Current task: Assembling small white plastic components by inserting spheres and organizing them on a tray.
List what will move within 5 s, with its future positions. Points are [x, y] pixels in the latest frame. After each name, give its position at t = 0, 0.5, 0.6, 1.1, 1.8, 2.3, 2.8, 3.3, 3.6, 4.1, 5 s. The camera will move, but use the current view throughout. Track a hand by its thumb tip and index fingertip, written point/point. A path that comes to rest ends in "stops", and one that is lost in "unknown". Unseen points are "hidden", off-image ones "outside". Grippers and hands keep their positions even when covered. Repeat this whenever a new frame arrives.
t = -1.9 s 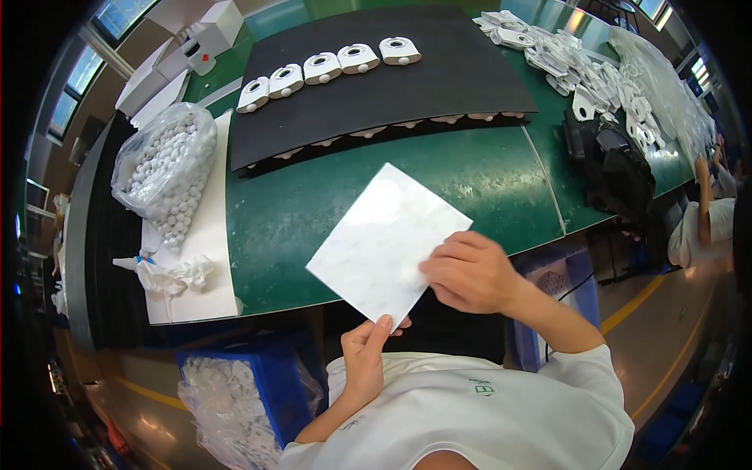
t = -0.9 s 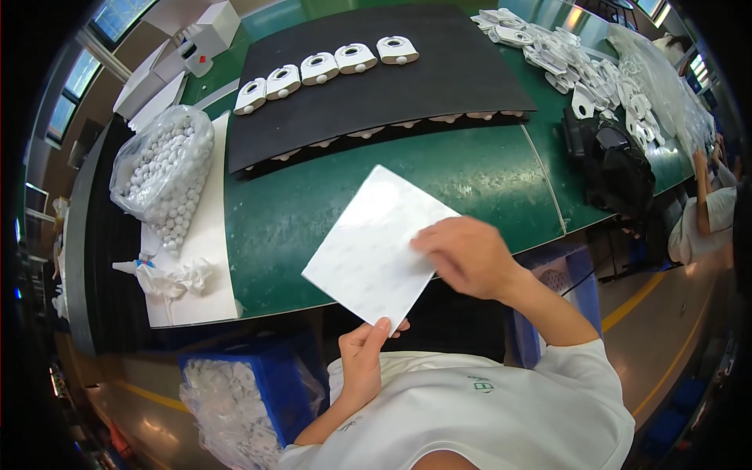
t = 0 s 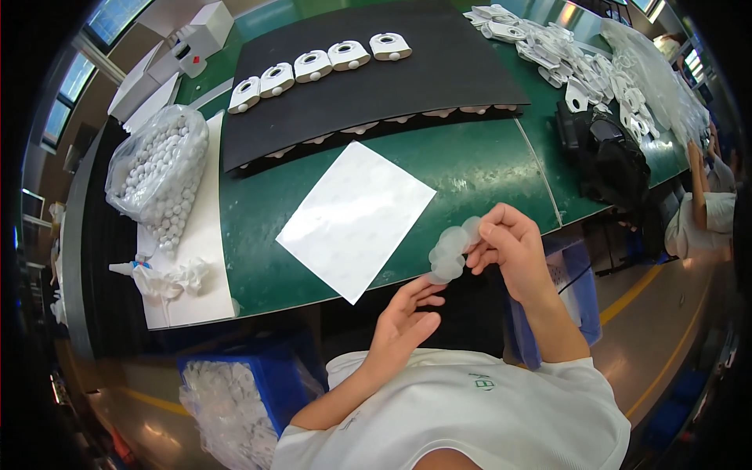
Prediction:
clump of translucent round stickers: [452, 250] [431, 302] [440, 310] [458, 277] [458, 163] [453, 219] [424, 215] [442, 269] [426, 292] [427, 311] hidden
left hand: [431, 306]/[435, 282] [424, 300]/[430, 308] [428, 304]/[433, 310] [463, 319]/[443, 302] [409, 301]/[396, 263] [402, 307]/[399, 282] [401, 302]/[392, 279] [420, 289]/[434, 273] [407, 288]/[418, 269] [418, 304]/[422, 285] [408, 293]/[399, 263]
right hand: [486, 223]/[482, 234] [461, 311]/[447, 301] [462, 324]/[442, 300] [491, 225]/[471, 238] [472, 141]/[467, 140] [461, 216]/[460, 217] [442, 193]/[444, 194] [461, 230]/[464, 228] [442, 289]/[439, 284] [449, 316]/[438, 304] [637, 290]/[643, 273]

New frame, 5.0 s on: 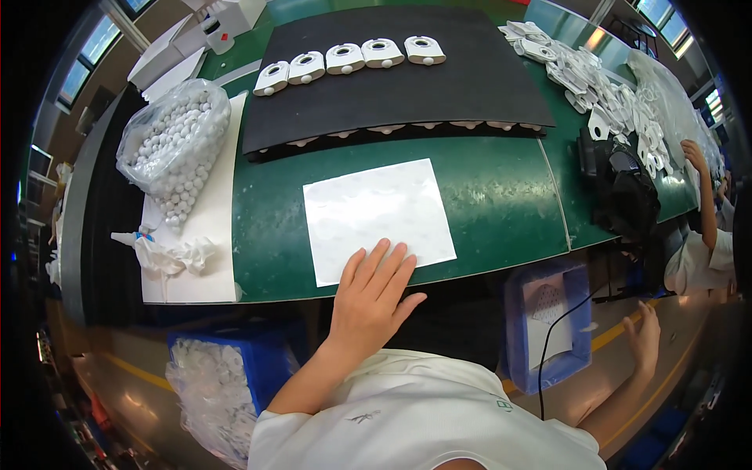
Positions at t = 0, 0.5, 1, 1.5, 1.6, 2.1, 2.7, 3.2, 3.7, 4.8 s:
white 3M adhesive sheet: [378, 221] [383, 252] [388, 273] [386, 283] [391, 285] [403, 287] [411, 274] [415, 269] [397, 251] [425, 259]
translucent round sticker: hidden hidden hidden [460, 277] [432, 189] [304, 235] [312, 277] [324, 264] [409, 273] [552, 174]
left hand: [416, 296]/[412, 265] [390, 337]/[383, 303] [410, 299]/[411, 283] [409, 320]/[409, 299] [430, 349]/[423, 310] [344, 307]/[353, 289] [357, 312]/[361, 286] [344, 286]/[361, 283] [329, 249]/[338, 265] [353, 297]/[367, 260]
right hand: [632, 319]/[640, 304] [467, 275]/[467, 255] [451, 290]/[454, 272] [468, 301]/[473, 255] [449, 273]/[458, 193] [357, 293]/[308, 253] [365, 309]/[312, 305] [364, 300]/[327, 288] [427, 316]/[421, 285] [528, 208]/[576, 174]

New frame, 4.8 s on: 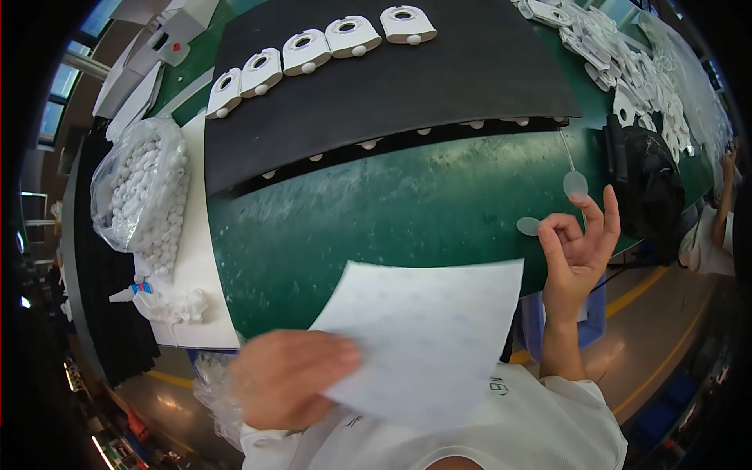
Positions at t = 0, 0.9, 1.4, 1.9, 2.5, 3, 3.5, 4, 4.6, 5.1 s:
white 3M adhesive sheet: [417, 335] [385, 238] [385, 241] [391, 247] [383, 236] [387, 241] [399, 243] [407, 251] [404, 237] [404, 227]
left hand: [343, 373]/[349, 351] [397, 319]/[385, 272] [431, 318]/[378, 257] [355, 344]/[319, 294] [451, 369]/[437, 341] [406, 331]/[380, 286] [422, 330]/[414, 296] [409, 313]/[395, 272] [414, 297]/[379, 220] [391, 331]/[382, 294]

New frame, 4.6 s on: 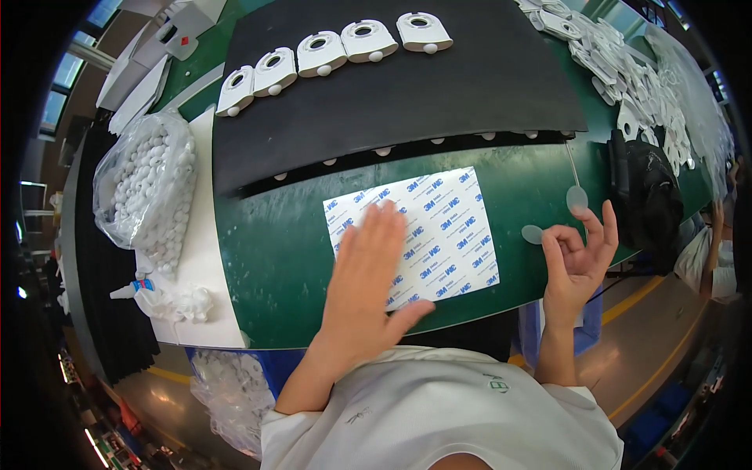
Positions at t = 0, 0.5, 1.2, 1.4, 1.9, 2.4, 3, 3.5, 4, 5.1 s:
translucent round sticker: [577, 200] [578, 201] [542, 171] [510, 153] [506, 157] [504, 162] [505, 181] [504, 189] [505, 181] [311, 245]
translucent round sticker: [532, 234] [534, 233] [504, 233] [486, 226] [490, 224] [490, 225] [491, 244] [491, 246] [491, 240] hidden
left hand: [425, 299]/[394, 224] [403, 331]/[395, 295] [458, 346]/[445, 270] [457, 345]/[446, 270] [451, 342]/[448, 269] [448, 341]/[447, 271] [448, 355]/[448, 287] [440, 353]/[450, 286] [438, 348]/[449, 284] [445, 344]/[459, 283]
right hand: [549, 237]/[603, 201] [550, 237]/[604, 202] [526, 226]/[576, 163] [505, 216]/[548, 142] [497, 218]/[536, 140] [495, 222]/[528, 144] [499, 237]/[530, 162] [498, 239]/[530, 167] [496, 235]/[523, 164] [367, 265]/[328, 236]

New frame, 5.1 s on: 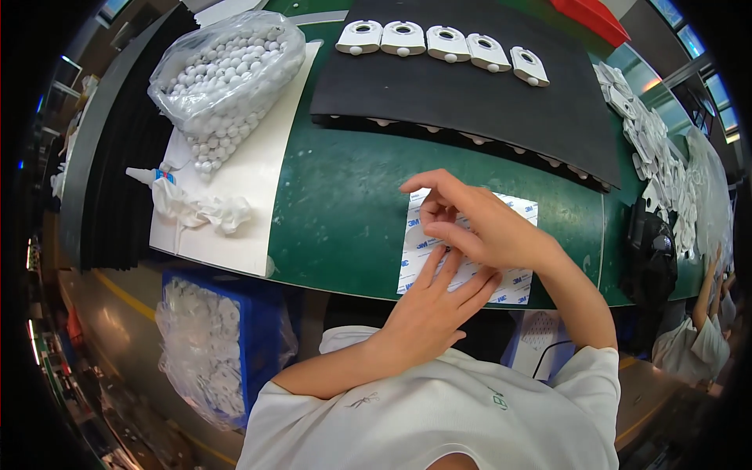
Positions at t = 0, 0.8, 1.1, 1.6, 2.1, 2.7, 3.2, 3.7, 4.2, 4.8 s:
white 3M adhesive sheet: [468, 248] [468, 248] [468, 248] [468, 248] [463, 250] [462, 262] [471, 250] [462, 248] stops
translucent round sticker: [397, 192] [404, 235] stops
left hand: [460, 335]/[497, 277] [459, 337]/[496, 283] [460, 335]/[492, 276] [413, 205]/[419, 167] [422, 235]/[430, 177] [446, 341]/[456, 250] [451, 273]/[446, 168] [431, 318]/[447, 225] [443, 285]/[448, 219] [440, 203]/[448, 173]
right hand: [436, 230]/[413, 191] [412, 220]/[396, 198] [442, 187]/[439, 163] [529, 226]/[536, 194] [513, 242]/[513, 193] [477, 308]/[490, 254] [492, 250]/[520, 190] [480, 293]/[492, 237] [556, 258]/[563, 240] [497, 223]/[500, 183]

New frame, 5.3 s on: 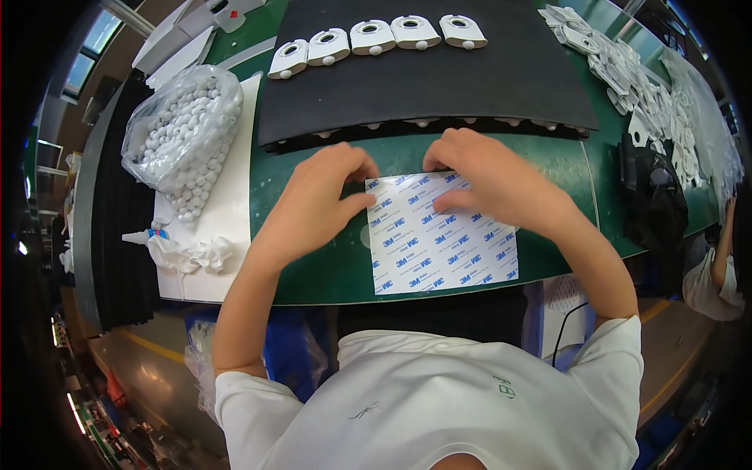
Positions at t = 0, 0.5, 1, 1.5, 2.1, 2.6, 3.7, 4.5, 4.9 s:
left hand: [371, 208]/[373, 181] [368, 241]/[375, 219] [414, 205]/[415, 178] [388, 225]/[405, 204] [365, 238]/[371, 195] [427, 264]/[433, 204] [415, 276]/[416, 209] [484, 314]/[482, 244] [485, 323]/[483, 248]
right hand: [443, 206]/[436, 168] [456, 213]/[443, 170] [451, 213]/[443, 175] [489, 209]/[477, 193] [521, 213]/[516, 190] [454, 258]/[441, 205] [512, 255]/[510, 215] [517, 230]/[519, 204] [525, 212]/[525, 206]

